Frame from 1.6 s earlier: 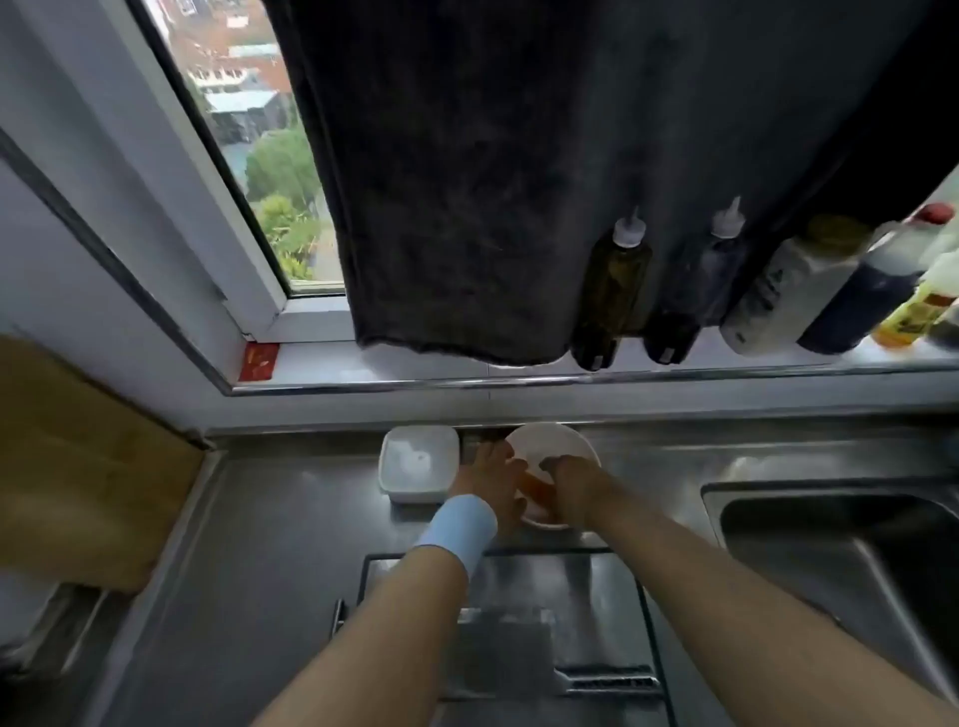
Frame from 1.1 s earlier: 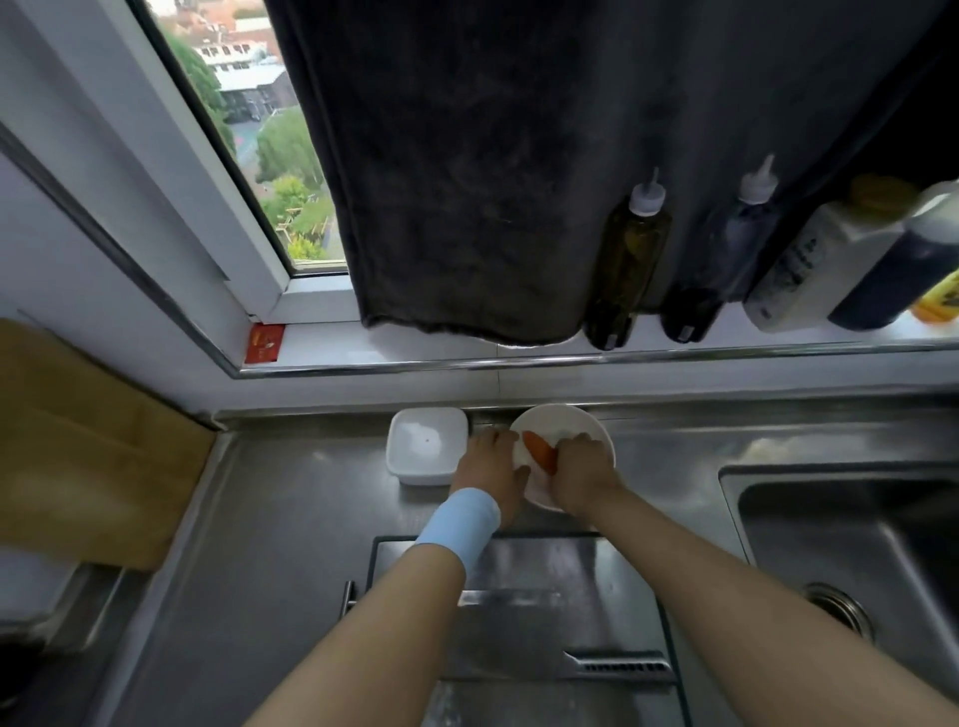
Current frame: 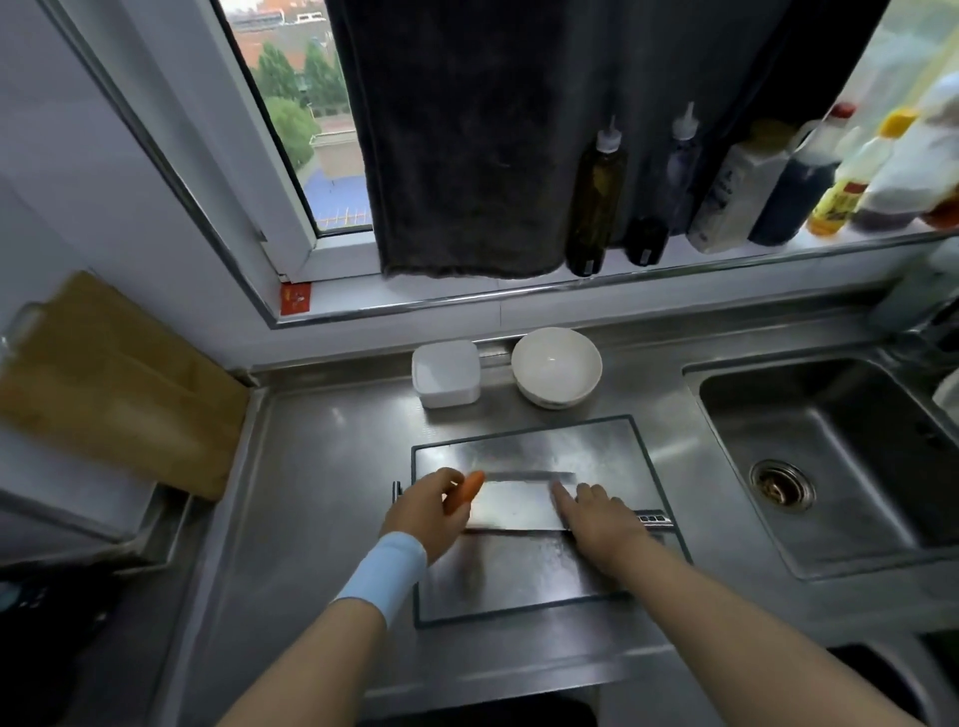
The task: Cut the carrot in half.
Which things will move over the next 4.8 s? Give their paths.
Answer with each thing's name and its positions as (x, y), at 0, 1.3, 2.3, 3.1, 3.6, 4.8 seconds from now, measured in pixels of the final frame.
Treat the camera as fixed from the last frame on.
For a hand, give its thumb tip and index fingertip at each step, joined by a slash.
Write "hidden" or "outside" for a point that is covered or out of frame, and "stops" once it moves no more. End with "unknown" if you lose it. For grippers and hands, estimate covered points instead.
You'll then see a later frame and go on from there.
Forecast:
orange carrot: (465, 490) (494, 499) (496, 488) (495, 490) (493, 479) (475, 502)
steel cleaver: (521, 504) (485, 466) (505, 463) (490, 458) (510, 419) (489, 434)
left hand: (479, 487)/(467, 490) (499, 487)/(502, 477) (501, 484)/(500, 481) (498, 488)/(500, 486) (510, 471)/(502, 462) (458, 484)/(453, 477)
right hand: (585, 524)/(558, 474) (540, 488)/(522, 474) (556, 483)/(546, 493) (533, 488)/(530, 502) (548, 447)/(542, 458) (527, 459)/(513, 461)

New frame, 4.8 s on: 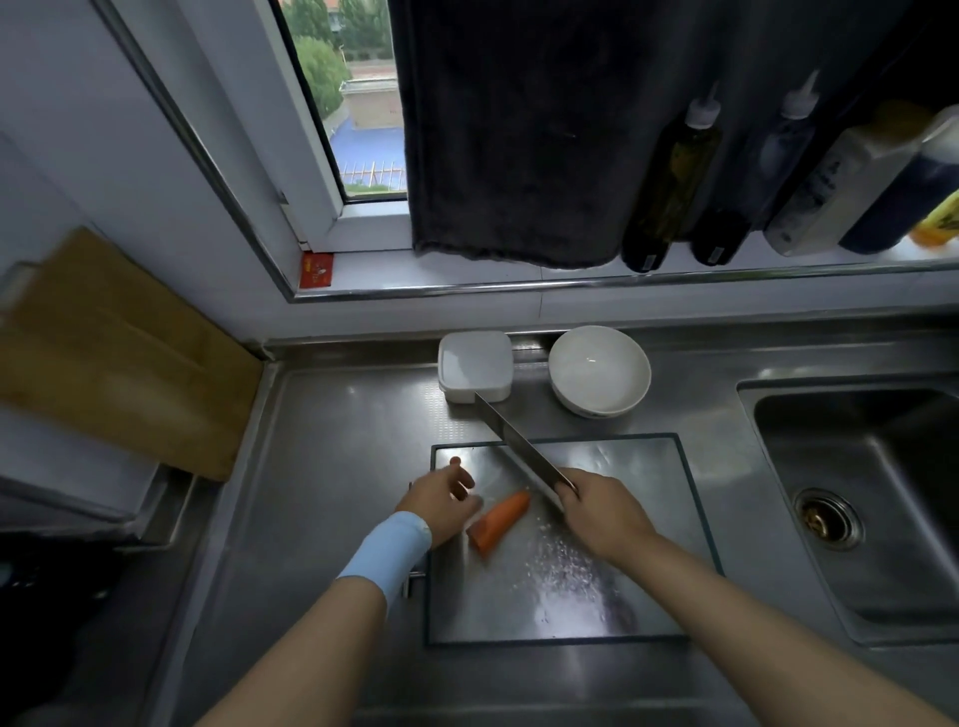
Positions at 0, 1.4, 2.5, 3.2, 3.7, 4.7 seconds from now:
orange carrot: (499, 520) (569, 522) stops
steel cleaver: (520, 447) (557, 474) (569, 470) (575, 478) (572, 480) (559, 475)
left hand: (482, 498)/(476, 490) (570, 537)/(570, 532) (580, 535)/(582, 521) (582, 536)/(583, 523) (579, 535)/(581, 521) (579, 528)/(577, 519)
right hand: (562, 481)/(544, 480) (599, 515)/(584, 519) (617, 509)/(602, 509) (629, 526)/(616, 526) (622, 525)/(615, 526) (609, 517)/(608, 520)

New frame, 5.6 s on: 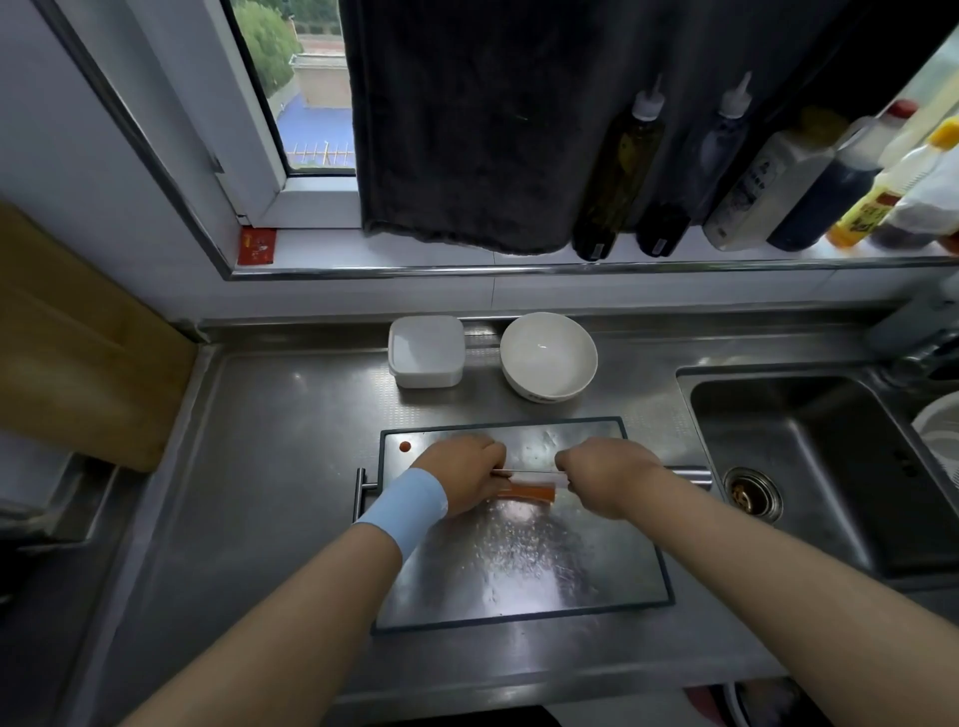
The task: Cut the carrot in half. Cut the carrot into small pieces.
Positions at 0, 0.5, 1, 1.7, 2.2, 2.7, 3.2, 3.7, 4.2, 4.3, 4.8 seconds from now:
orange carrot: (517, 492) (520, 487) (522, 487) (526, 488) (508, 487) (510, 497) (513, 512) (479, 504) (493, 504) (495, 504) (464, 507)
steel cleaver: (517, 475) (517, 471) (518, 473) (518, 481) (500, 477) (481, 477) (475, 471) (513, 422) (538, 426) (538, 421) (499, 416)
lengthwise carrot half: hidden hidden hidden hidden hidden (512, 478) (512, 478) (512, 478) (524, 461) (522, 460) (493, 465)
left hand: (508, 477)/(495, 464) (509, 469)/(495, 463) (509, 470)/(501, 460) (515, 477)/(507, 459) (491, 471)/(486, 459) (487, 533)/(501, 513) (485, 537)/(497, 518) (485, 494)/(474, 479) (511, 470)/(519, 447) (510, 470)/(517, 448) (457, 519)/(459, 498)
right hand: (586, 479)/(574, 474) (588, 477)/(574, 473) (586, 486)/(570, 475) (575, 490)/(565, 481) (557, 493)/(549, 487) (552, 504)/(550, 500) (532, 509)/(536, 504) (568, 464)/(580, 478) (583, 472)/(585, 478) (584, 469)/(586, 477) (543, 457)/(552, 469)

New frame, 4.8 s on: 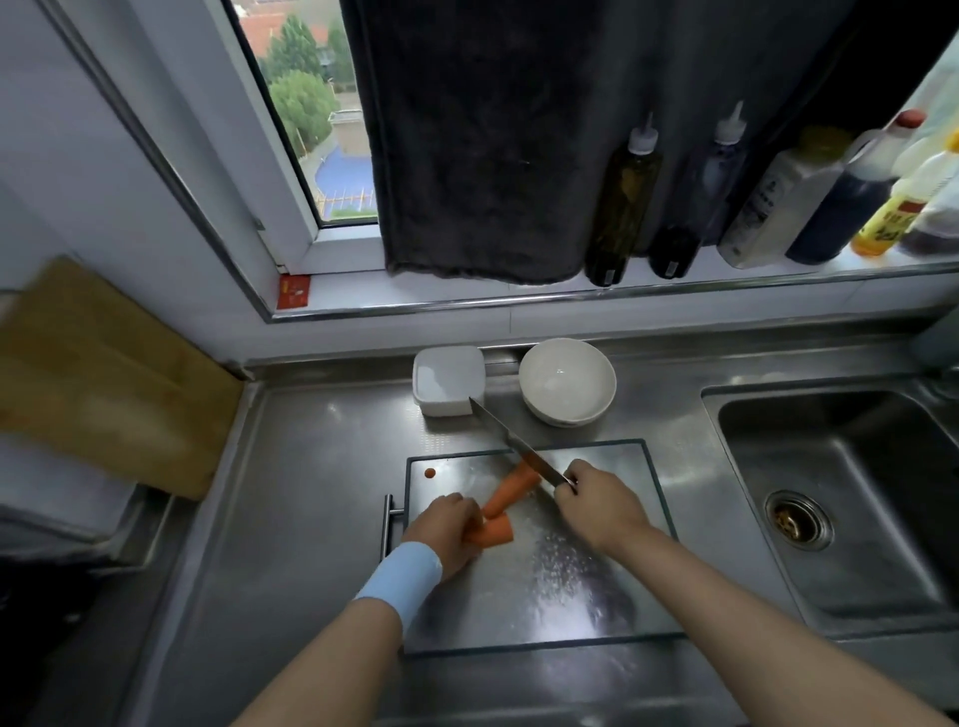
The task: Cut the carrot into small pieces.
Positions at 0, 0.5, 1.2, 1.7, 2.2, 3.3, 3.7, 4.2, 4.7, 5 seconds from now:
orange carrot: (487, 532) (504, 533) (530, 535) (558, 522) (565, 521) (563, 520) (561, 519) (559, 520) (555, 526) (556, 528)
steel cleaver: (515, 441) (532, 444) (537, 496) (556, 490) (557, 492) (553, 491) (545, 482) (540, 479) (542, 495) (544, 497)
lengthwise carrot half: (511, 489) (494, 477) (442, 510) stops
left hand: (479, 544)/(480, 523) (486, 491)/(493, 458) (534, 540)/(530, 525) (562, 519)/(561, 502) (568, 523)/(568, 504) (567, 518)/(565, 496) (567, 519)/(569, 501) (562, 524)/(568, 513) (563, 518)/(563, 501) (562, 521)/(565, 502)
right hand: (560, 480)/(570, 492) (580, 484)/(586, 498) (585, 535)/(587, 545) (608, 519)/(606, 539) (623, 533)/(602, 537) (626, 541)/(610, 541) (607, 534)/(600, 532) (595, 528)/(593, 531) (621, 550)/(608, 540) (627, 555)/(612, 541)

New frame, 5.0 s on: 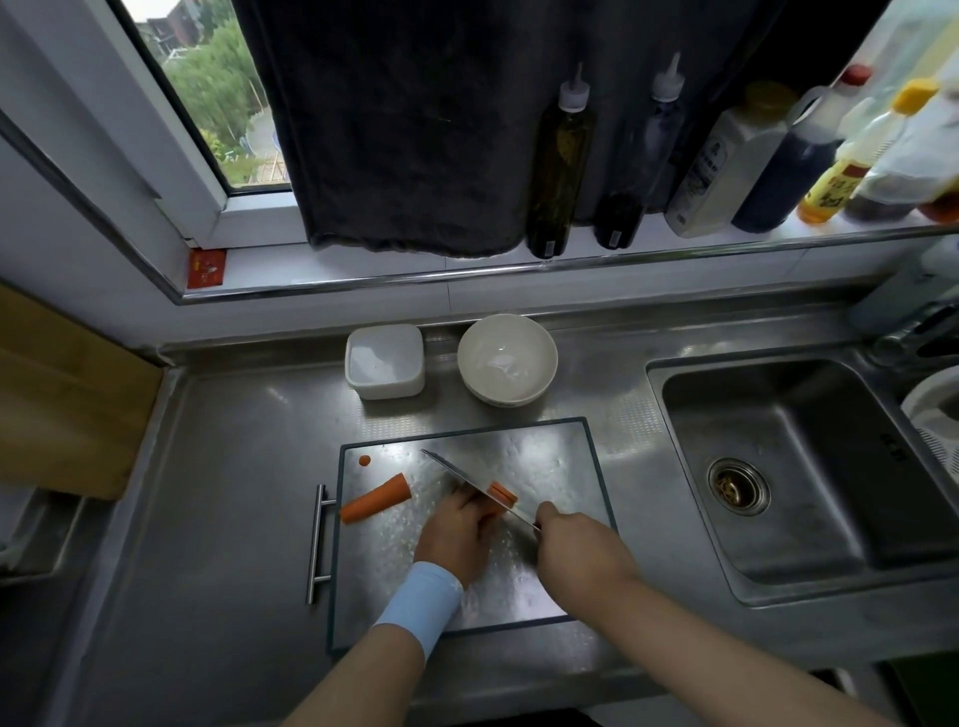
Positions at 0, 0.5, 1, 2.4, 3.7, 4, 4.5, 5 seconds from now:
left hand: (496, 507)/(501, 486) (499, 507)/(498, 488) (496, 513)/(503, 504) (450, 492)/(455, 487) (495, 518)/(498, 507) (492, 510)/(495, 492) (493, 511)/(496, 502) (493, 515)/(497, 505)
right hand: (556, 541)/(543, 526) (552, 531)/(541, 517) (522, 515)/(521, 513) (541, 512)/(536, 501) (521, 518)/(519, 509) (532, 536)/(525, 521) (529, 527)/(524, 517) (514, 518)/(516, 513)

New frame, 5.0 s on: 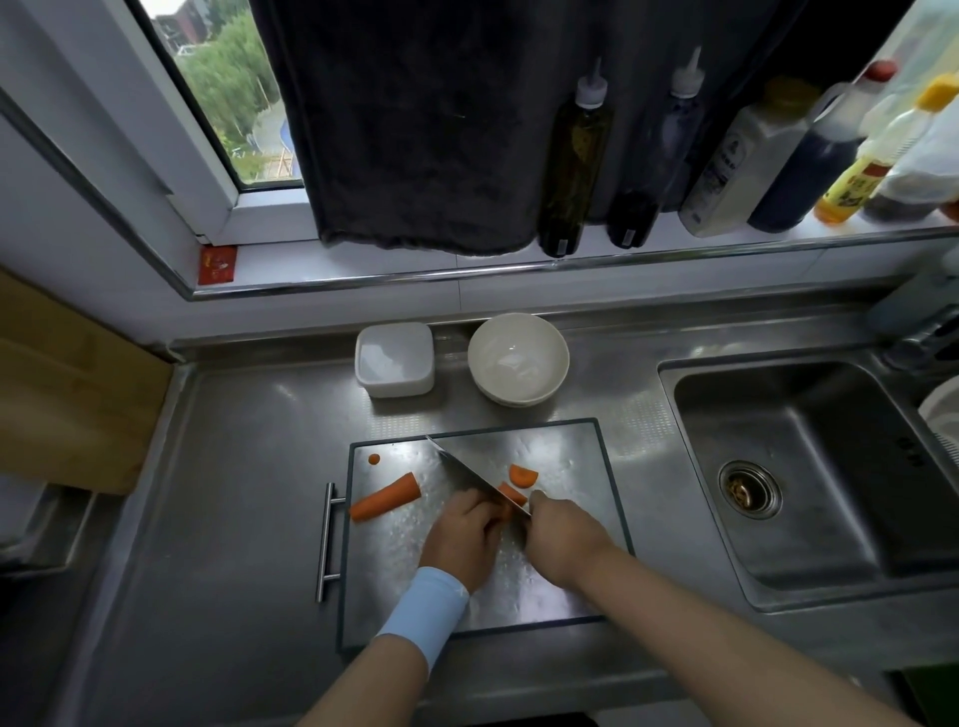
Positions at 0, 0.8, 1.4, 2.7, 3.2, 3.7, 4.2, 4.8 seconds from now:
steel cleaver: (477, 475) (484, 494) (486, 484) (478, 497) (484, 487) (475, 480) (476, 495) (482, 502)
right hand: (525, 519)/(527, 514) (556, 551)/(551, 534) (547, 544)/(544, 532) (549, 550)/(542, 539) (546, 542)/(537, 533) (529, 532)/(521, 523) (540, 548)/(535, 542) (549, 558)/(544, 553)

